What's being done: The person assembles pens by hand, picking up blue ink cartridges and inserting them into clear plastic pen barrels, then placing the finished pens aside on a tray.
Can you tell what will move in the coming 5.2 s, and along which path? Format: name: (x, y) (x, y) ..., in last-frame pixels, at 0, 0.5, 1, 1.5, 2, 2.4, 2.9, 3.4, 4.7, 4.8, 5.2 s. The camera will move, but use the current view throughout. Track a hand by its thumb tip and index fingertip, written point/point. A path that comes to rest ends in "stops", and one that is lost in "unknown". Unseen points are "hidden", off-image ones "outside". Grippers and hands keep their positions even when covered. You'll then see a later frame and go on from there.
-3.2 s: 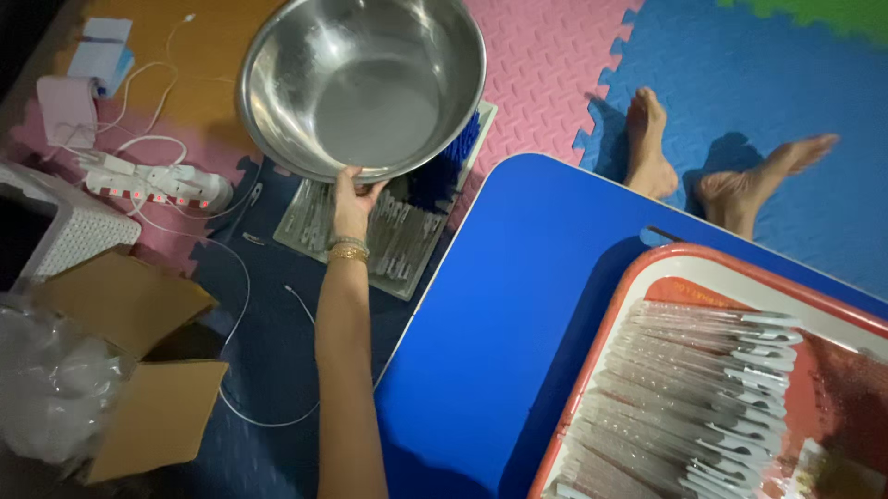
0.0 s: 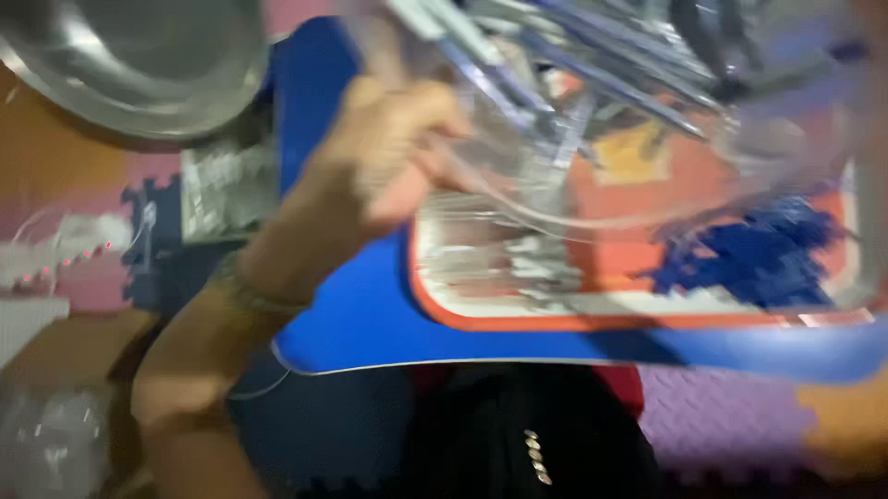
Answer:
clear plastic tub of pens: (610, 90) outside (878, 353) (793, 367) stops
bunch of blue and white pens: hidden hidden hidden hidden (837, 307) outside outside outside (319, 271) (308, 285) (305, 294)
clear pen with white clip and blue button: hidden hidden hidden hidden hidden hidden hidden hidden (433, 322) (458, 322) (489, 326)
left hand: (464, 153)/(465, 145) outside (862, 322)/(857, 233) (484, 258)/(475, 194) (418, 303)/(409, 252) (437, 306)/(429, 253) (474, 310)/(470, 263) (622, 332)/(650, 294) (323, 261)/(269, 236) (331, 297)/(302, 278) (388, 344)/(367, 315)

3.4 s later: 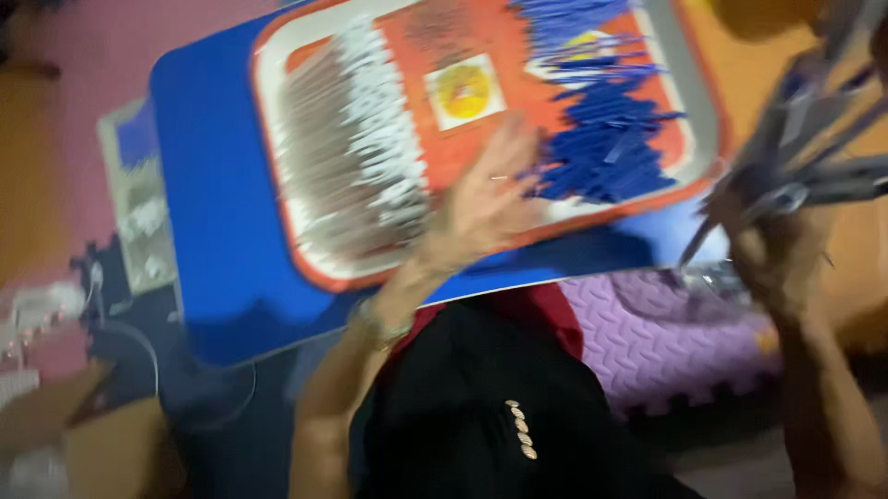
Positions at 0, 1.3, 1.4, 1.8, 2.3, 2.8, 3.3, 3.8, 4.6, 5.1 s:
bunch of blue and white pens: (812, 146) (276, 230) (258, 232) stops
clear pen with white clip and blue button: hidden (378, 252) (400, 250) (426, 248) (464, 231) (513, 226) (481, 229) (486, 229) (488, 320) (487, 178)
clear pen barrel with white clip: hidden (329, 290) (329, 290) (329, 290) (309, 270) (331, 291) (375, 282) (387, 275) (409, 263) (426, 306)
left hand: (535, 225)/(542, 173) (283, 221)/(231, 199) (289, 247)/(257, 226) (342, 284)/(320, 257) (324, 293)/(298, 258) (343, 315)/(354, 295) (386, 297)/(386, 255) (406, 290)/(400, 251) (419, 273)/(412, 237) (439, 317)/(434, 242)
right hand: (724, 196)/(721, 201) (375, 285)/(369, 282) (397, 283)/(389, 283) (418, 280)/(405, 280) (452, 263)/(441, 275) (455, 238)/(456, 263) (421, 251)/(434, 242) (411, 254)/(428, 244) (415, 272)/(415, 277) (436, 222)/(428, 219)

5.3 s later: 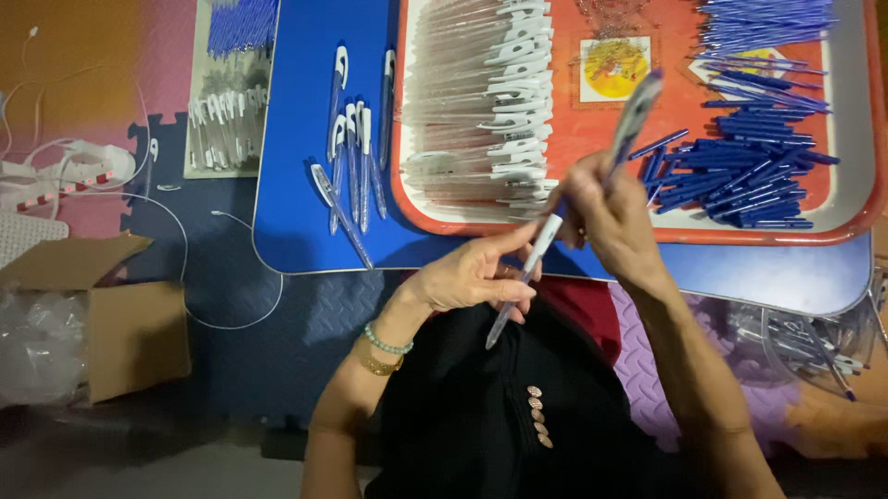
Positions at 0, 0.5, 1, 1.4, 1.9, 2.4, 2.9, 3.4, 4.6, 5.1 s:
clear pen with white clip and blue button: (624, 139) (739, 103) (693, 146) (695, 117) (887, 41) outside (850, 204) (703, 241) (718, 237) (631, 221)
clear pen barrel with white clip: (524, 281) (533, 301) (521, 299) (518, 269) (528, 165) (517, 134) (507, 104) (473, 108) hidden hidden
clear pen barrel with white clip: (341, 215) (341, 215) (341, 215) (341, 215) (341, 215) (341, 215) (341, 215) (341, 215) (332, 221) (455, 227)
dark blue pen plunger tube: (569, 202) (635, 174) (664, 178) hidden hidden hidden hidden hidden hidden hidden
thin blue ink cartridge: hidden (586, 231) (578, 224) (614, 186) (772, 63) (784, 78) hidden hidden hidden hidden
left hand: (533, 297)/(548, 220) (539, 313)/(568, 234) (532, 310)/(561, 234) (536, 281)/(576, 208) (548, 182)/(586, 101) (583, 9)/(591, 25) (530, 86)/(514, 115) (442, 126)/(421, 85) (321, 184)/(333, 156) (451, 211)/(466, 185)
right hand: (572, 173)/(553, 196) (673, 121)/(661, 146) (687, 167)/(698, 179) (641, 156)/(623, 177) (834, 32)/(822, 40) (886, 48)/(854, 44) (819, 190)/(778, 199) (667, 246)/(638, 245) (699, 242)/(651, 248) (599, 200)/(565, 227)

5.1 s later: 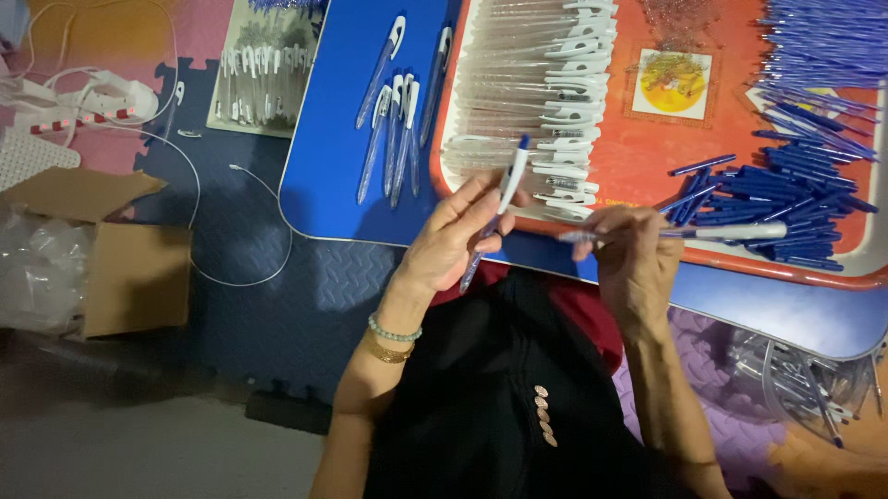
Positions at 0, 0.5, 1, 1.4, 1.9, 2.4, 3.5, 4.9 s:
clear pen with white clip and blue button: (680, 233) (667, 226) (660, 229) (666, 227) (594, 310) (669, 231) (661, 265) (833, 127)
clear pen barrel with white clip: (497, 212) (513, 226) (526, 227) (534, 223) (536, 217) (538, 229) (542, 227) (549, 275)
left hand: (497, 195)/(516, 172) (508, 182)/(556, 192) (528, 196)/(558, 202) (541, 215)/(562, 206) (540, 206)/(563, 192) (539, 194)/(561, 208) (546, 211)/(561, 194) (569, 264)/(598, 239)
right hand: (651, 207)/(608, 229) (586, 213)/(601, 209) (565, 211)/(580, 207) (570, 209)/(581, 211) (533, 235)/(537, 242) (603, 207)/(612, 213) (574, 221)/(588, 227) (774, 140)/(761, 151)

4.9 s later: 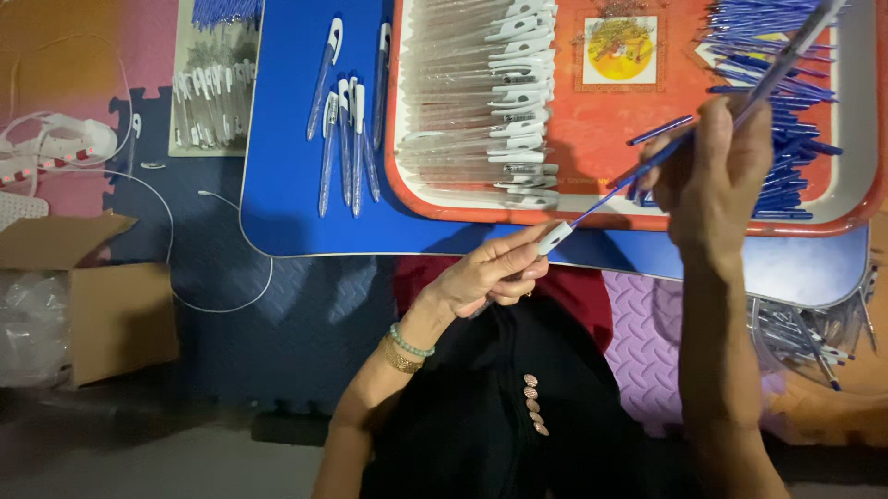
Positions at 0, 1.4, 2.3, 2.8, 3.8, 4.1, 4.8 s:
clear pen with white clip and blue button: (770, 80) (745, 107) outside outside (653, 13) (678, 30) (728, 75)
clear pen barrel with white clip: (516, 266) (525, 275) (572, 50) outside outside outside hidden
thin blue ink cartridge: (587, 213) (619, 204) (789, 66) (804, 43) hidden hidden hidden
left hand: (535, 252)/(563, 221) (552, 246)/(578, 226) (588, 44)/(585, 50) (569, 5)/(607, 36) outside outside (322, 81)/(303, 59)
right hand: (714, 101)/(705, 114) (683, 143)/(669, 164) (875, 37)/(852, 47) (865, 54)/(845, 50) (632, 47)/(650, 67) (662, 65)/(659, 51) (678, 104)/(663, 86)

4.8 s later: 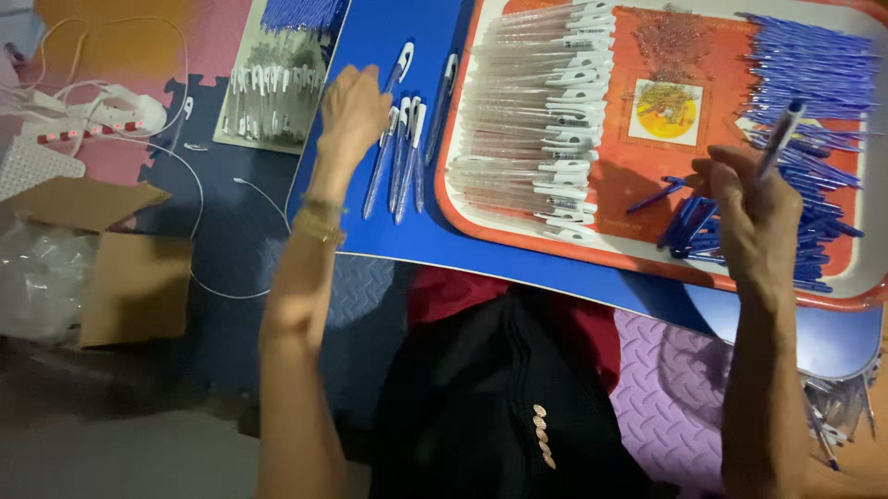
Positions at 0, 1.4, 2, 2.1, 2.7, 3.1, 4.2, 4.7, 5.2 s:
clear pen with white clip and blue button: (773, 150) (656, 233) (662, 249) (628, 291) (644, 156) (689, 120) (687, 163) (768, 135) outside
clear pen barrel with white clip: (387, 91) (539, 233) (539, 235) (540, 235) (542, 257) (543, 288) (547, 299) (562, 276) (622, 90)
dark blue pen plunger tube: hidden hidden hidden hidden (588, 185) (617, 191) (687, 188) hidden hidden
thin blue ink cartridge: hidden hidden hidden hidden hidden (586, 227) (622, 222) (660, 201) (837, 120)
left hand: (386, 96)/(371, 74) (543, 233)/(558, 217) (546, 238)/(555, 211) (546, 236)/(557, 212) (549, 254)/(570, 214) (554, 289)/(585, 218) (561, 299)/(595, 238) (575, 276)/(611, 214) (604, 85)/(634, 94)
right hand: (723, 168)/(710, 150) (577, 221)/(593, 218) (556, 221)/(562, 219) (549, 230)/(557, 230) (586, 190)/(568, 179) (658, 145)/(636, 157) (667, 193)/(670, 195) (720, 159)/(713, 182) outside/(887, 136)

